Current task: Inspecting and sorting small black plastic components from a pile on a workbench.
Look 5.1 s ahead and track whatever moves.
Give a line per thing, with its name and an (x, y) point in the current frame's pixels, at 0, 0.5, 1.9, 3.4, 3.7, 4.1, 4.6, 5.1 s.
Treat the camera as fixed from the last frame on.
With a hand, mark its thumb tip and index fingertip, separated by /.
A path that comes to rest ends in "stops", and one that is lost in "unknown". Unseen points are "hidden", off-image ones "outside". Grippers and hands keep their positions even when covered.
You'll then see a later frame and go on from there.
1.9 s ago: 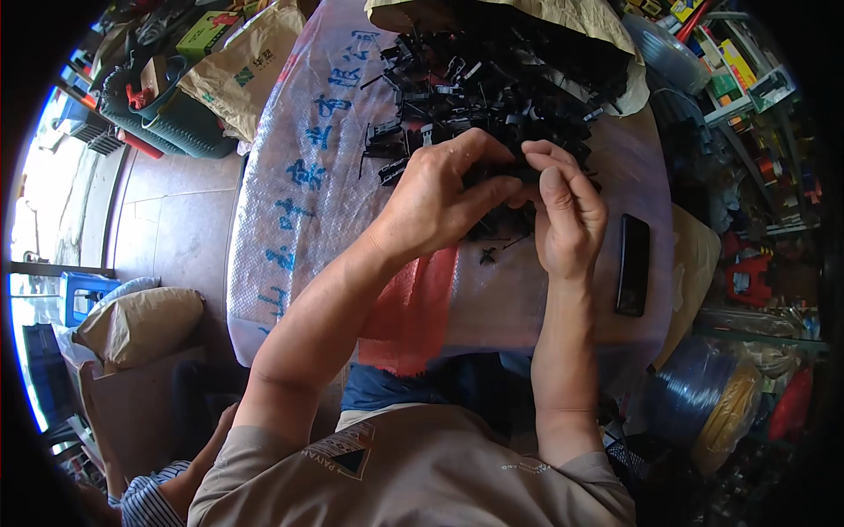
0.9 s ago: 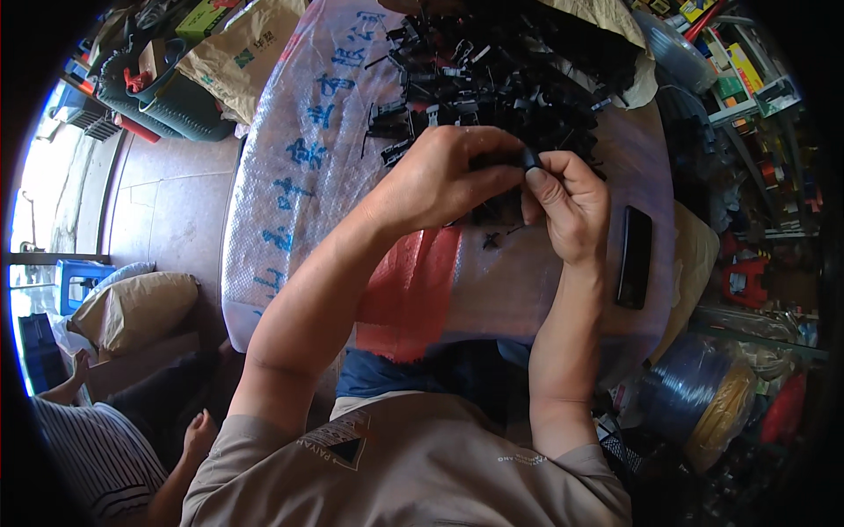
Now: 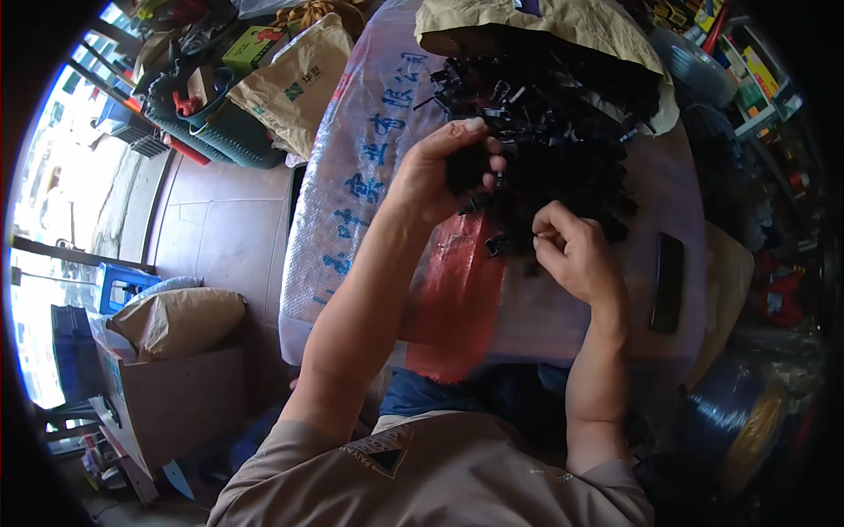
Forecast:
handful of black plastic components: (467, 167) (466, 180) hidden hidden (503, 213) (518, 229) (528, 191) (503, 188)
small black plastic component: hidden hidden hidden hidden (541, 165) (559, 191) (560, 189) (544, 165)
left hand: (465, 123)/(479, 127) (486, 133)/(498, 135) (552, 214)/(556, 194) (556, 217)/(565, 199) (528, 166)/(551, 166) (545, 190)/(547, 217) (561, 199)/(561, 183) (515, 152)/(523, 147)
right hand: (540, 237)/(545, 229) (579, 207)/(576, 204) (574, 226)/(564, 204) (569, 219)/(566, 218) (558, 208)/(551, 202) (565, 198)/(564, 183) (573, 193)/(568, 181) (561, 194)/(561, 178)

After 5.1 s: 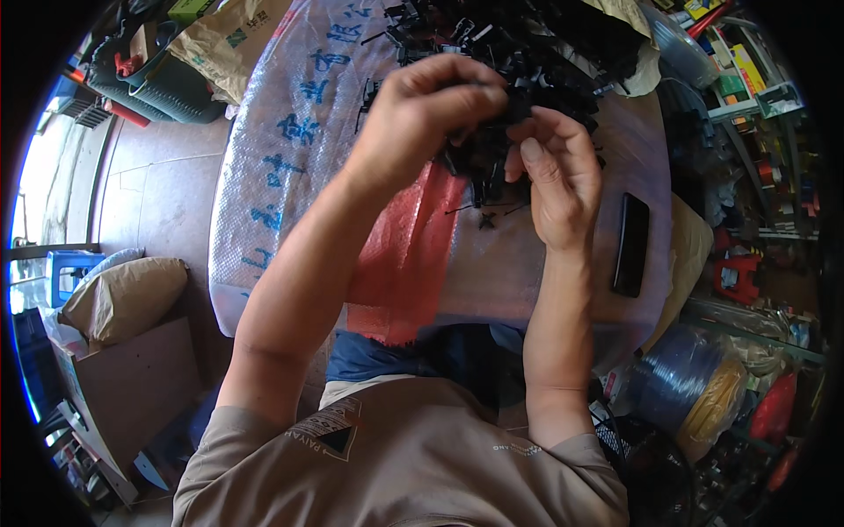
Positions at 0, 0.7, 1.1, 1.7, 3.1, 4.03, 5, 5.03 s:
handful of black plastic components: (462, 129) (393, 94) (464, 121) (449, 113) (483, 139) (463, 172) (390, 44) (354, 41)
left hand: (480, 88)/(489, 85) (402, 46)/(415, 39) (509, 146)/(506, 104) (489, 136)/(484, 121) (515, 147)/(514, 131) (507, 126)/(521, 132) (396, 41)/(412, 22) (360, 25)/(376, 5)
right hand: (530, 140)/(530, 123) (481, 142)/(480, 120) (527, 143)/(530, 129) (526, 162)/(533, 120) (534, 142)/(526, 125) (547, 146)/(537, 135) (562, 156)/(552, 130) (569, 154)/(557, 131)

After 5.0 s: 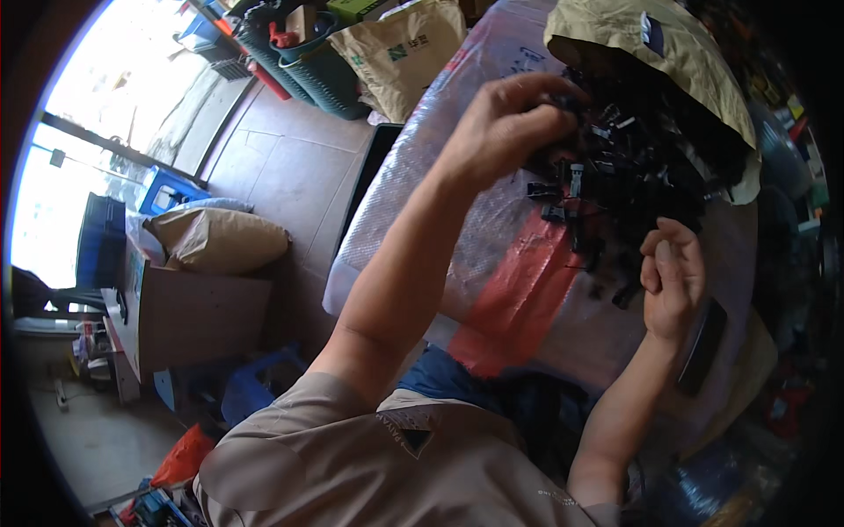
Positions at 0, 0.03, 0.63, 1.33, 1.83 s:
handful of black plastic components: (554, 116) (525, 104) hidden hidden hidden
small black plastic component: hidden hidden hidden (639, 204) (629, 231)
left hand: (561, 116)/(572, 100) (535, 94)/(545, 76) (611, 248)/(619, 213) (637, 212)/(640, 193) (623, 252)/(632, 219)
right hand: (664, 244)/(661, 219) (670, 243)/(664, 221) (710, 244)/(711, 223) (653, 231)/(652, 226) (638, 247)/(634, 242)

